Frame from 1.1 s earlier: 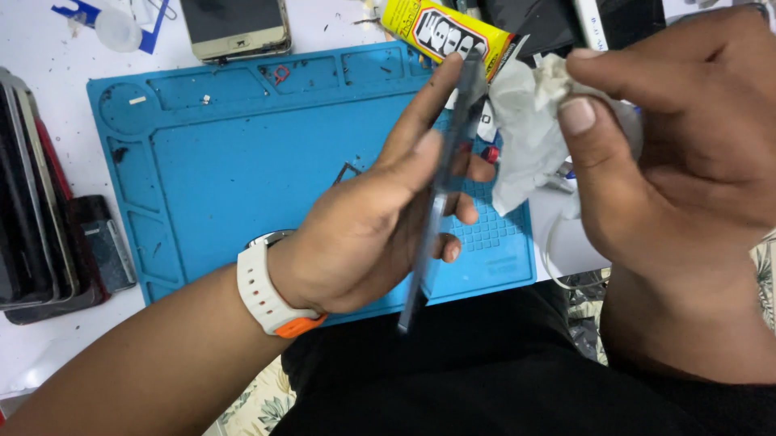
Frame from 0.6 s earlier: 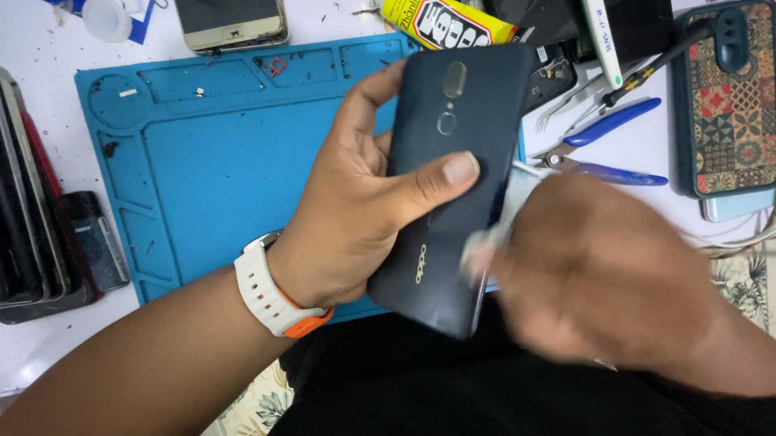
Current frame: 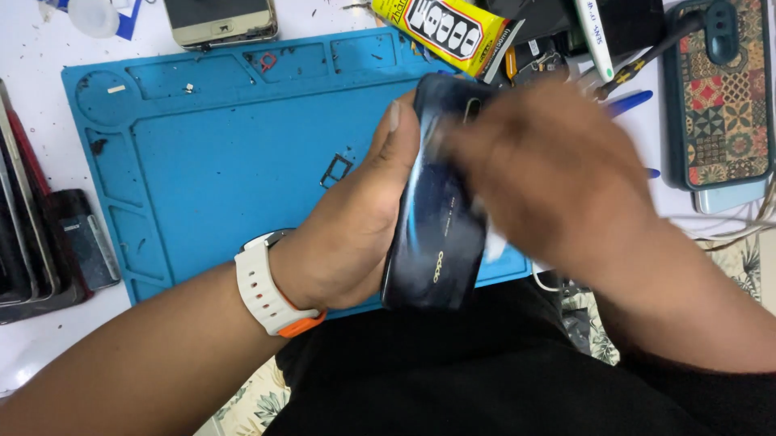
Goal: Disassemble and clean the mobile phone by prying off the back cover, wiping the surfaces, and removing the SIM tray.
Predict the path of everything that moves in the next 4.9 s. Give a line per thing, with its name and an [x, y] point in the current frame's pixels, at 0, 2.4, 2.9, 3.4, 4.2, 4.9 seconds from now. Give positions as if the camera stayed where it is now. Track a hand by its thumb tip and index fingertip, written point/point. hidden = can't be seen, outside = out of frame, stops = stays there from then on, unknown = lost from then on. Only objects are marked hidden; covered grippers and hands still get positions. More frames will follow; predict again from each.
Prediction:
dark blue Oppo phone: [441, 194] [411, 147] [409, 143] [397, 124] [401, 109] [385, 107]
piece of clear tape: hidden hidden hidden hidden [551, 145] [557, 128]
left hand: [400, 106]/[480, 96] [450, 158]/[419, 74] [448, 154]/[419, 65] [432, 139]/[406, 45] [446, 144]/[393, 46] [463, 170]/[368, 31]

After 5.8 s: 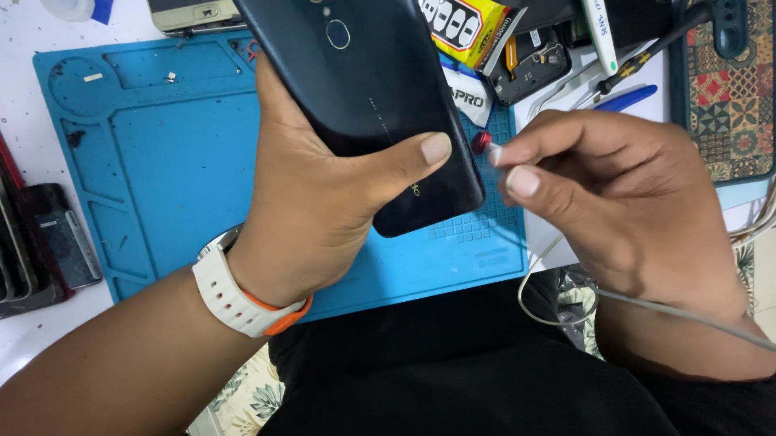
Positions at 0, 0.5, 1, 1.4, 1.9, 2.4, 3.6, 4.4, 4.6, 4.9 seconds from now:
piece of clear tape: [495, 155] [505, 175] [481, 189] [469, 190] [466, 193] [468, 175] [464, 174] [470, 175] [472, 181] [475, 188]
left hand: [442, 140]/[337, 18] [439, 143]/[330, 13] [449, 145]/[346, 24] [448, 148]/[343, 18] [448, 149]/[346, 25] [436, 140]/[331, 19] [439, 138]/[329, 13] [432, 136]/[344, 23] [439, 140]/[350, 19] [440, 150]/[357, 29]
right hand: [508, 176]/[499, 160] [516, 174]/[507, 168] [485, 185]/[483, 180] [474, 185]/[479, 177] [472, 176]/[482, 106] [484, 180]/[478, 163] [466, 183]/[478, 166] [511, 174]/[474, 152] [494, 161]/[476, 179] [490, 167]/[485, 188]

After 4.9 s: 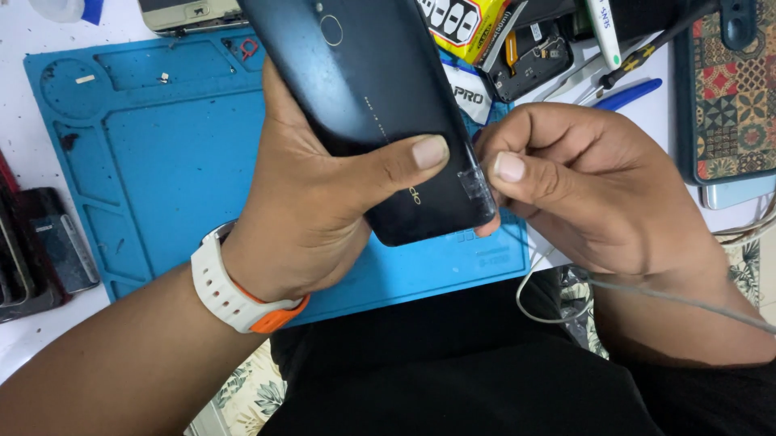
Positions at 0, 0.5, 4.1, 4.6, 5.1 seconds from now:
dark blue Oppo phone: [366, 97] [377, 108] [402, 123] stops
piece of clear tape: [475, 187] [483, 230] [468, 243] stops
left hand: [438, 148]/[352, 22] [446, 189]/[372, 49] [459, 180]/[402, 35] [458, 184]/[401, 33] [456, 178]/[407, 41]
right hand: [491, 165]/[485, 186] [501, 217]/[472, 222] unknown

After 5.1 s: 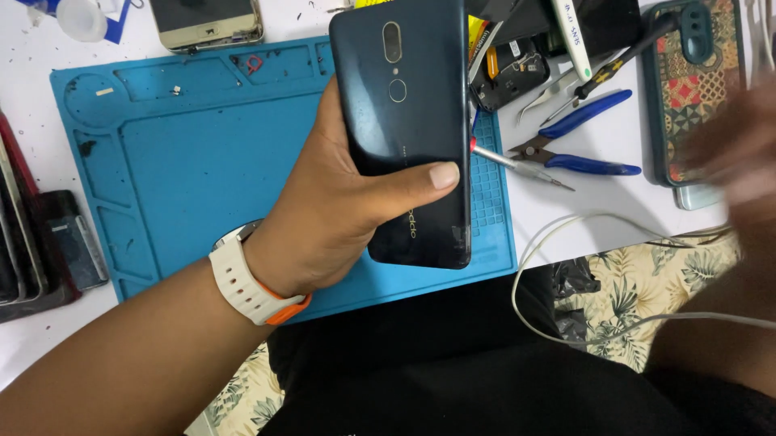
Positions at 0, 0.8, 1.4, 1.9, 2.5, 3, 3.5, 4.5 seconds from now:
dark blue Oppo phone: [405, 133] [407, 129] [408, 130] [407, 131] [402, 131] [404, 138] [411, 148] [412, 131]
piece of clear tape: [461, 237] [459, 233] [460, 228] hidden hidden [457, 249] [454, 269] [462, 232]
piece of clear tape: hidden [482, 191] [468, 181] [466, 174] [467, 171] [463, 189] [461, 211] [464, 184]
left hand: [451, 175]/[407, 59] [453, 167]/[404, 62] [465, 171]/[406, 57] [473, 182]/[407, 64] [465, 177]/[399, 59] [464, 180]/[412, 66] [460, 194]/[425, 80] [438, 139]/[399, 58]
right hand: [651, 201]/[694, 45] [499, 187]/[495, 167] [476, 176]/[480, 162] [468, 176]/[478, 161] [458, 173]/[492, 119] [488, 176]/[481, 191] [485, 187]/[481, 207] [471, 159]/[474, 192]

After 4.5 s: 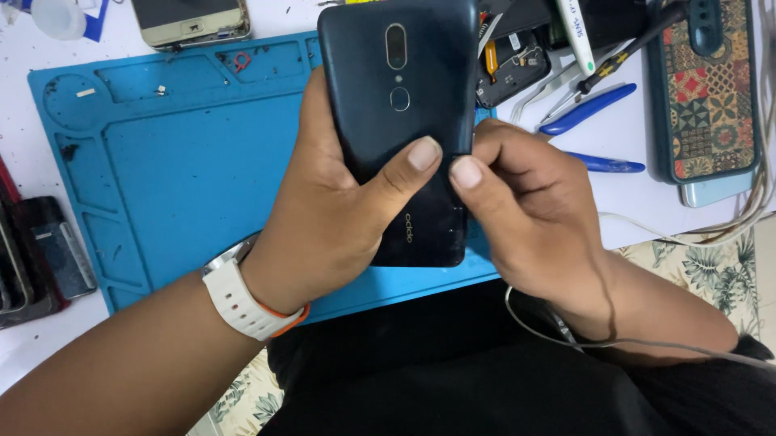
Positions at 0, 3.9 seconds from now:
dark blue Oppo phone: [403, 133] [407, 178]
piece of clear tape: [456, 240] [429, 291]
piece of clear tape: [458, 188] [438, 220]
left hand: [429, 143]/[388, 56] [435, 167]/[431, 98]
right hand: [465, 163]/[470, 195] [734, 94]/outside

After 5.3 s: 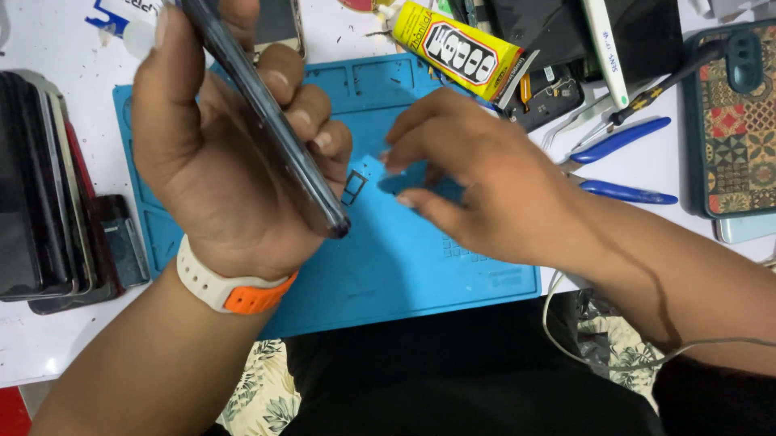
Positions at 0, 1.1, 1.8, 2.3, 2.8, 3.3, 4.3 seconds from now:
dark blue Oppo phone: [264, 109] [250, 95] [283, 114] [288, 112] [299, 119] [311, 109] [500, 141]
yellow glue tube: [458, 51] [458, 51] [423, 4] hidden hidden hidden hidden
piece of clear tape: hidden hidden [336, 183] [339, 180] [351, 190] [385, 182] [553, 235]
piece of clear tape: hidden hidden [301, 131] [304, 130] [322, 144] [359, 134] [552, 170]
left hand: [172, 31]/[253, 7] [150, 24]/[231, 2] [188, 29]/[264, 30] [196, 32]/[262, 31] [216, 33]/[268, 49] [267, 34]/[315, 58] [410, 104]/[408, 85]
right hand: [403, 196]/[396, 170] [426, 130]/[424, 103] [515, 16]/[479, 13] [512, 42]/outside [493, 81]/[510, 23] [484, 139]/[485, 67] [546, 113]/[628, 21]

